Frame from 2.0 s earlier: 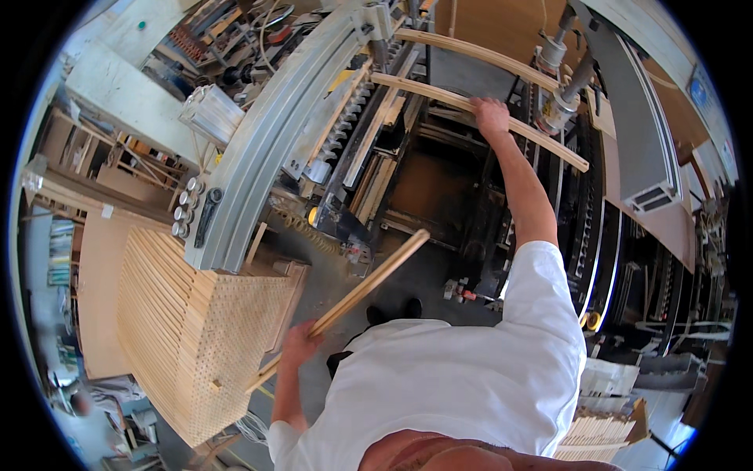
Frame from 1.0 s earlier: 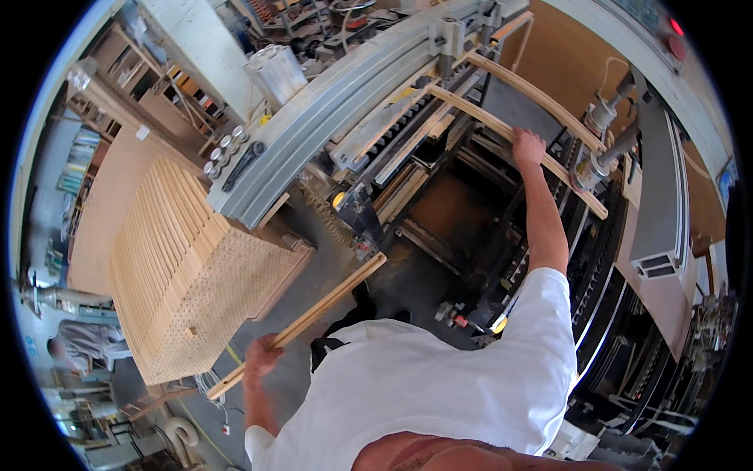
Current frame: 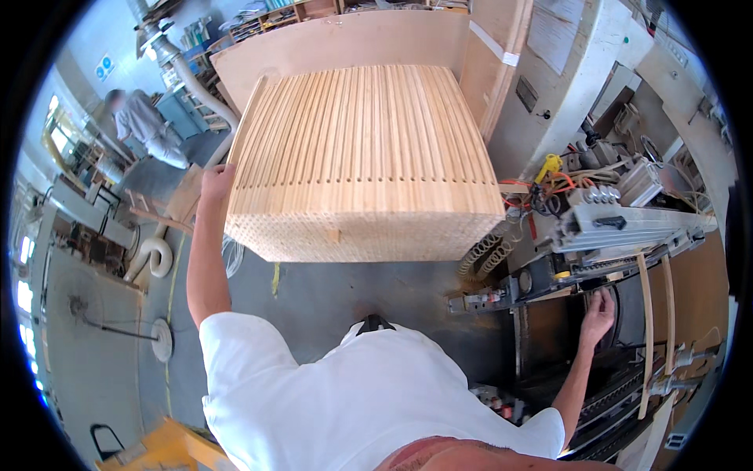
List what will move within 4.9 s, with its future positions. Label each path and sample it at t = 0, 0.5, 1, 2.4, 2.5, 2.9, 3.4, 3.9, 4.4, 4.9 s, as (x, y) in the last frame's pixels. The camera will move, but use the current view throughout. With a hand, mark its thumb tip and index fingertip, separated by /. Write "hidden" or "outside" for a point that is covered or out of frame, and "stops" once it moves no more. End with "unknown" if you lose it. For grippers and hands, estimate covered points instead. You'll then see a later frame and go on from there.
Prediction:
curved wooden slat: (239, 147) (256, 139) hidden hidden hidden hidden hidden hidden hidden hidden
curved wooden slat: (649, 334) (649, 334) (649, 334) (649, 334) (653, 346) (587, 370) (520, 357) (476, 320) (455, 332) (365, 266)
curved wooden slat: hidden hidden hidden outside outside (614, 416) (646, 346) (648, 336) (650, 330) (653, 311)
left hand: (232, 164)/(228, 169) (262, 130)/(257, 138) (304, 89)/(307, 84) (638, 344)/(654, 334) (636, 346)/(651, 339) (565, 392)/(575, 391) (505, 355)/(513, 349) (461, 328)/(463, 317) (444, 337)/(448, 324) (332, 293)/(335, 272)
right hand: (598, 295)/(604, 288) (496, 338)/(503, 334) (485, 381)/(502, 374) outside outside (613, 420)/(622, 410) (644, 343)/(645, 341) (645, 335)/(646, 334) (650, 331)/(652, 329) (653, 311)/(659, 311)

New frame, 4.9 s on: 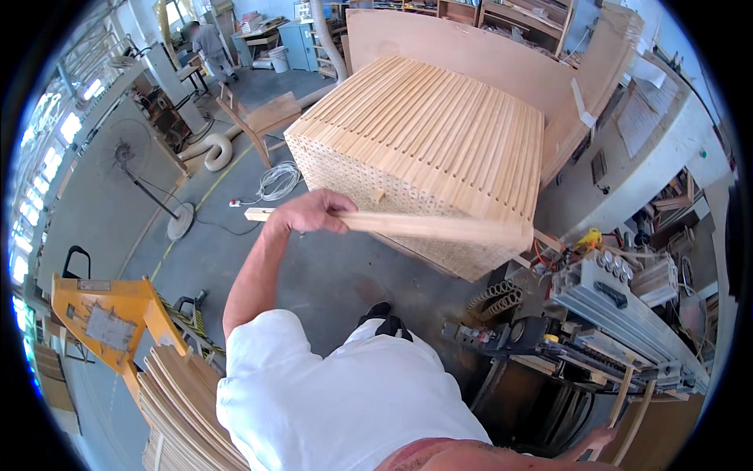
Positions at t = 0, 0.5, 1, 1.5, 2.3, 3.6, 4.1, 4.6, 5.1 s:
curved wooden slat: (382, 224) (327, 87) (343, 91) hidden hidden hidden hidden hidden hidden
curved wooden slat: (613, 418) (596, 451) (596, 451) (596, 451) (596, 451) (531, 440) (491, 402) (470, 352) (453, 338)
curved wooden slat: hidden hidden hidden hidden (224, 462) outside (587, 449) (593, 446) (593, 445)
left hand: (344, 232)/(356, 217) (322, 97)/(319, 96) (349, 89)/(345, 84) (418, 70)/(421, 65) (422, 446)/(428, 450) (515, 446)/(525, 447) (474, 397)/(485, 396) (447, 345)/(456, 337) (425, 323)/(436, 314)
right hand: (613, 420)/(619, 424) (516, 335)/(522, 332) (451, 372)/(458, 372) (420, 392)/(434, 395) (213, 452)/(209, 461) outside (587, 444)/(591, 444) (594, 442)/(594, 441) (593, 442)/(595, 442)

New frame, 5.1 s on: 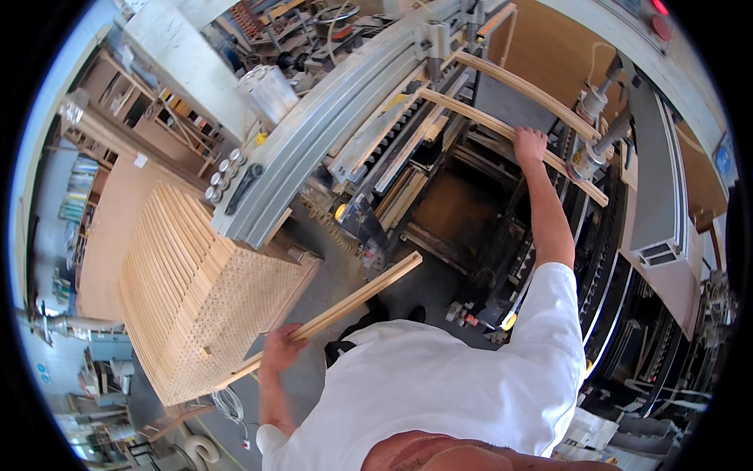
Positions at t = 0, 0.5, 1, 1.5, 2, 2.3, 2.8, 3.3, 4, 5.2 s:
curved wooden slat: (320, 321) (185, 349) (130, 362) (138, 341) hidden hidden hidden hidden hidden hidden
curved wooden slat: (521, 139) (512, 137) (523, 141) (523, 141) (523, 141) (523, 141) (523, 141) (523, 141) (484, 220) (346, 298)
curved wooden slat: hidden hidden hidden hidden hidden hidden outside outside (557, 293) (518, 137)
left hand: (305, 342)/(300, 328) (198, 408)/(190, 396) (140, 368)/(142, 370) (138, 334)/(142, 338) (112, 302)/(110, 296) (233, 301)/(236, 286) (413, 347)/(422, 333) (483, 196)/(488, 178) (488, 235)/(496, 224) (340, 318)/(335, 303)
right hand: (518, 137)/(519, 133) (484, 125)/(492, 115) (340, 248)/(341, 243) (354, 321)/(358, 313) (357, 372)/(364, 360) (416, 465)/(428, 464) outside outside (556, 322)/(566, 299) (510, 134)/(510, 128)

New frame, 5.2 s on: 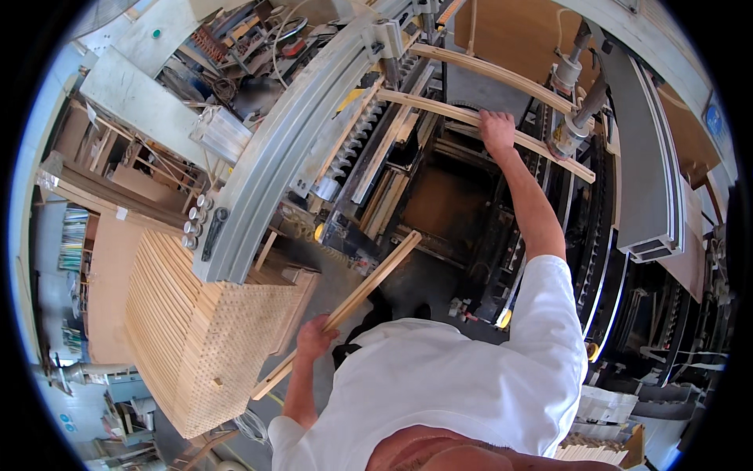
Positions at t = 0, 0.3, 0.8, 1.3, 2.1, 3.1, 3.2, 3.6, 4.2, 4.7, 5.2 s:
curved wooden slat: (339, 314) (335, 323) (187, 356) (142, 397) (152, 376) hidden hidden hidden hidden hidden hidden
curved wooden slat: (492, 125) (492, 125) (485, 121) (496, 124) (496, 124) (496, 124) (496, 124) (496, 124) (496, 124) (477, 204) (462, 216)
curved wooden slat: hidden hidden hidden hidden hidden hidden hidden outside (489, 388) (507, 220) (513, 184)
left hand: (337, 334)/(331, 320) (329, 345)/(322, 333) (207, 422)/(206, 410) (150, 402)/(154, 402) (148, 375)/(154, 377) (328, 352)/(335, 337) (379, 377)/(390, 364) (448, 369)/(460, 358) (485, 145)/(489, 118) (478, 211)/(485, 202) (466, 231)/(480, 220)
right hand: (483, 122)/(482, 116) (485, 123)/(485, 114) (475, 112)/(482, 100) (339, 243)/(338, 237) (375, 332)/(383, 333) outside outside outside (467, 411)/(496, 399) (513, 168)/(522, 164) (521, 133)/(526, 134)

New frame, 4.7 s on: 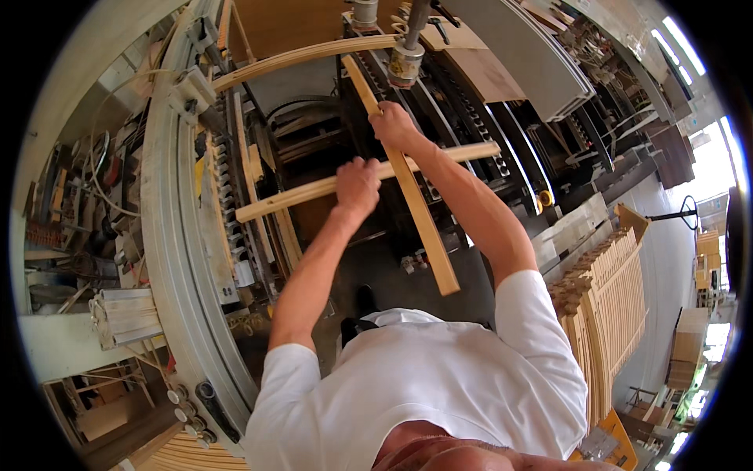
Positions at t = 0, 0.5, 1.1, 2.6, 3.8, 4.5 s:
curved wooden slat: (367, 177) (365, 196) (372, 223) (350, 364) outside (182, 410)
curved wooden slat: (400, 167) (378, 136) (407, 157) (322, 104) stops
left hand: (370, 181)/(369, 169) (376, 204)/(379, 186) (390, 229)/(389, 215) (360, 369)/(346, 367) outside (159, 417)/(165, 417)
right hand: (369, 124)/(372, 114) (352, 91)/(356, 88) (371, 139)/(365, 119) (310, 105)/(309, 102) (290, 215)/(282, 205) (430, 318)/(428, 306)

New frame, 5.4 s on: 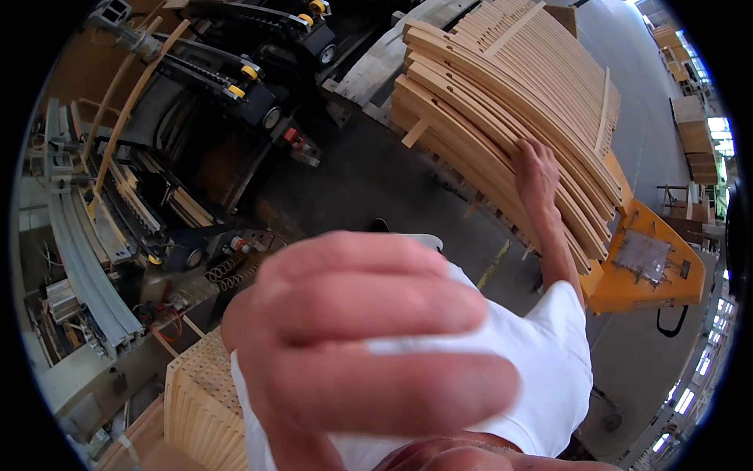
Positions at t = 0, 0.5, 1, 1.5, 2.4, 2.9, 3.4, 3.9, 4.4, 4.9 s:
curved wooden slat: (132, 101) (132, 101) (133, 106) (189, 164) (234, 277) (211, 340) (232, 446) (191, 403) hidden hidden
curved wooden slat: (524, 139) (519, 125) (307, 59) (170, 79) (138, 104) stops
left hand: (417, 338)/(453, 293) (220, 83)/(218, 72) (146, 105)/(132, 99) (214, 141)/(207, 138) (254, 286)/(248, 291) (253, 359)/(249, 359) (216, 453)/(222, 448) (177, 416)/(190, 417) (177, 397)/(175, 408) (176, 367)/(162, 375)
right hand: (516, 153)/(519, 139) (535, 154)/(537, 136) (322, 74)/(308, 51) (169, 83)/(159, 85) (137, 112)/(133, 111) (135, 108)/(134, 109) (127, 174)/(121, 170) (215, 207)/(212, 202) (262, 204)/(253, 197) (341, 139)/(331, 121)

